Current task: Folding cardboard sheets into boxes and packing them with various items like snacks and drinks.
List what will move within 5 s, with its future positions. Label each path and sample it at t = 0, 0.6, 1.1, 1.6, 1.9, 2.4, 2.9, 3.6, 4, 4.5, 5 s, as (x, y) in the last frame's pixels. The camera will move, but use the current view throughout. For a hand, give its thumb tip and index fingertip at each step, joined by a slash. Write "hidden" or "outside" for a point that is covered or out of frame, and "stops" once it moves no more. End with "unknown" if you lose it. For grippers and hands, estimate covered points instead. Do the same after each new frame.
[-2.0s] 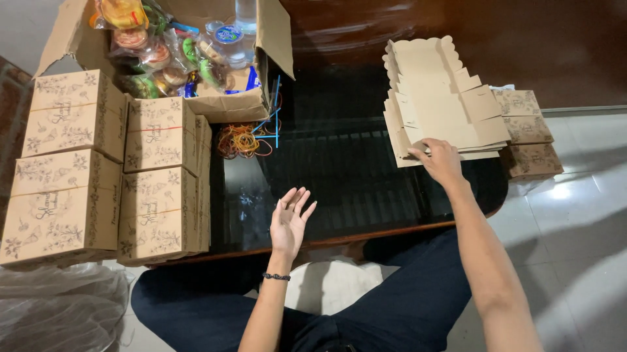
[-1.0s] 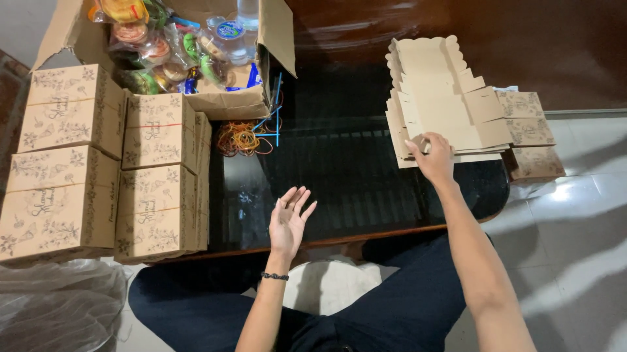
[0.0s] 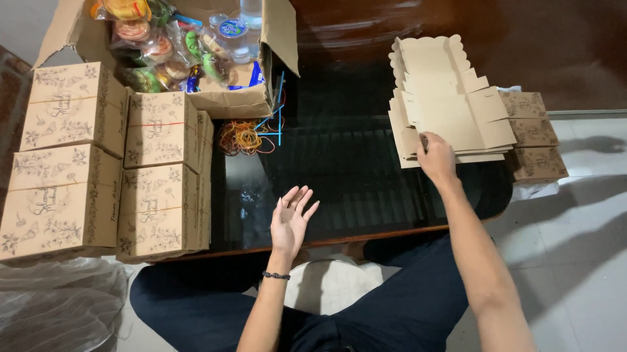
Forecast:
brown die-cut cardboard box sheet: (445, 97) (449, 90) (441, 88) (450, 91) (447, 93) (447, 95) (460, 48) (327, 144) stops
left hand: (279, 198)/(297, 187) (279, 197)/(296, 186) (280, 198)/(298, 187) (278, 199)/(295, 187) (285, 200)/(301, 188) (306, 204)/(315, 192) (307, 204)/(317, 193) (303, 204)/(287, 186) (292, 204)/(279, 189) (291, 209)/(291, 199) (308, 213)/(301, 197)
right hand: (421, 142)/(422, 135) (486, 89)/(489, 97) (438, 121)/(435, 116) (475, 112)/(477, 114) (477, 122)/(467, 113) (467, 115)/(459, 106) (452, 91)/(458, 83) (308, 207)/(301, 187) (381, 203)/(405, 190) (378, 199)/(394, 187) (372, 200)/(378, 195)

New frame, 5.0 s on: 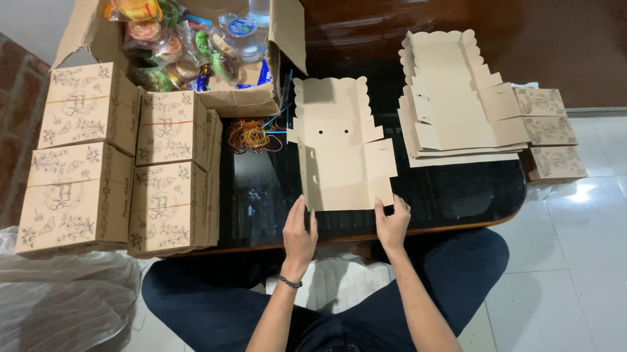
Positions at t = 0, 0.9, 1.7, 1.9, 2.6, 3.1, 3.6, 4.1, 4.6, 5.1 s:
brown die-cut cardboard box sheet: (335, 145) (334, 144) (332, 158) (331, 159) (329, 161) (330, 160) (330, 159) (328, 160) (327, 185) (328, 185)
left hand: (312, 213)/(305, 196) (328, 220)/(316, 186) (313, 217)/(313, 207) (314, 219)/(282, 196) (315, 221)/(298, 191) (316, 226)/(301, 172) (315, 228)/(306, 172) (315, 220)/(307, 193) (309, 228)/(305, 224) (306, 220)/(279, 185)
right hand: (377, 199)/(383, 194) (352, 210)/(365, 182) (363, 211)/(365, 207) (363, 214)/(402, 190) (359, 215)/(376, 188) (355, 216)/(360, 167) (355, 219)/(353, 166) (355, 211)/(355, 186) (354, 219)/(357, 218) (351, 216)/(384, 173)

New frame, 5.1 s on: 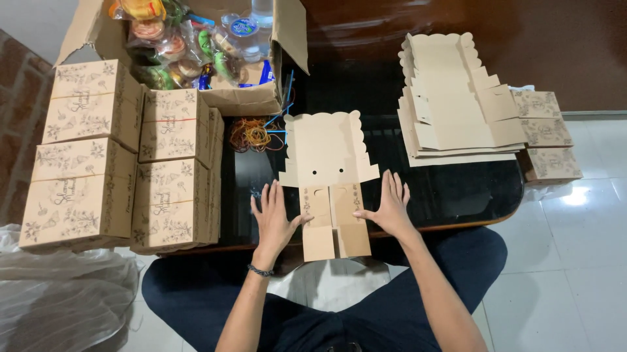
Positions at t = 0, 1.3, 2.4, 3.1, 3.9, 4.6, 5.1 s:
brown die-cut cardboard box sheet: (329, 184) (329, 181) (330, 208) stops
left hand: (307, 218)/(281, 184) (312, 219)/(302, 172) (303, 214)/(284, 181) (309, 218)/(297, 170) (300, 208)/(300, 153) (307, 214)/(301, 168) (307, 215)/(301, 187)
right hand: (352, 215)/(384, 172) (351, 218)/(351, 173) (349, 202)/(377, 169) (346, 203)/(354, 169) (347, 206)/(346, 148) (347, 202)/(348, 163) (348, 202)/(349, 183)

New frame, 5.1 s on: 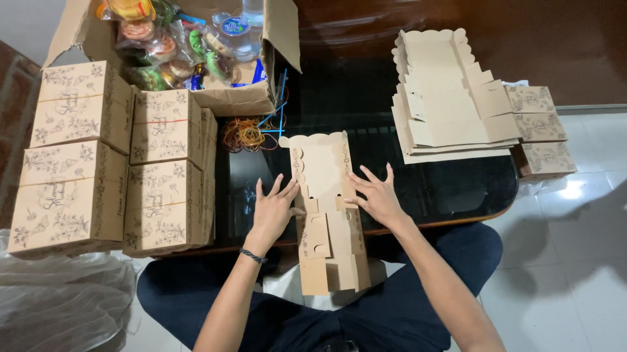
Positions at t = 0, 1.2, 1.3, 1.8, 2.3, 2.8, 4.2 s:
brown die-cut cardboard box sheet: (326, 209) (326, 154) (326, 154) (326, 158) (324, 156) (324, 156) (324, 169)
left hand: (303, 214)/(297, 186) (296, 159)/(297, 146) (290, 169)/(293, 158) (319, 237)/(315, 217) (327, 230)/(314, 221) (325, 234)/(314, 221) (302, 249)/(307, 219)
right hand: (344, 201)/(345, 182) (366, 140)/(374, 124) (368, 160)/(371, 144) (347, 233)/(356, 210) (334, 240)/(349, 210) (338, 243)/(359, 209) (350, 241)/(354, 213)

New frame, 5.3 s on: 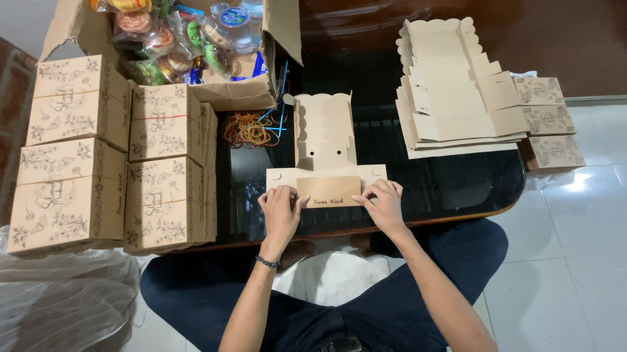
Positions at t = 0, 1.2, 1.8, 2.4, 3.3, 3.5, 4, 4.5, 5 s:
left hand: (304, 197)/(296, 199) (295, 199)/(297, 192) (299, 200)/(302, 194) (329, 196)/(338, 170) (310, 202)/(325, 158) (317, 204)/(325, 159) (323, 206)/(328, 162) (324, 201)/(333, 164) (324, 199)/(334, 160)
right hand: (353, 197)/(364, 199) (301, 222)/(302, 186) (335, 204)/(352, 175) (330, 185)/(333, 165) (334, 163)/(349, 140) (331, 160)/(337, 138) (310, 153)/(291, 141) (348, 124)/(369, 97) (355, 127)/(352, 111)

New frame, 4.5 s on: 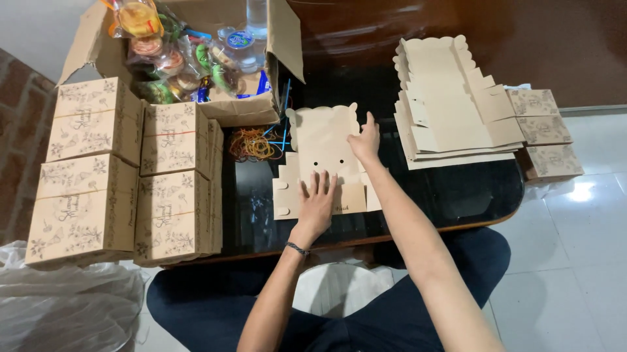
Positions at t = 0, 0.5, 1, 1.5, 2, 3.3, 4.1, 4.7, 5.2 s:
brown die-cut cardboard box sheet: (328, 170) (328, 165) (331, 172) (334, 192) (337, 202) (338, 208) (338, 210) (338, 210) (339, 204)
left hand: (327, 212)/(335, 176) (328, 210)/(336, 172) (320, 211)/(322, 186) (324, 208)/(326, 198) (330, 216)/(327, 201) (331, 238)/(322, 215) (333, 236)/(334, 214) (333, 238)/(331, 210) (340, 233)/(332, 209)
right hand: (349, 138)/(369, 111) (357, 140)/(353, 125) (371, 155)/(358, 146) (361, 186)/(358, 174) (361, 199)/(362, 193) (273, 214)/(284, 189) (332, 201)/(338, 176) (370, 195)/(372, 171) (351, 241)/(337, 221)

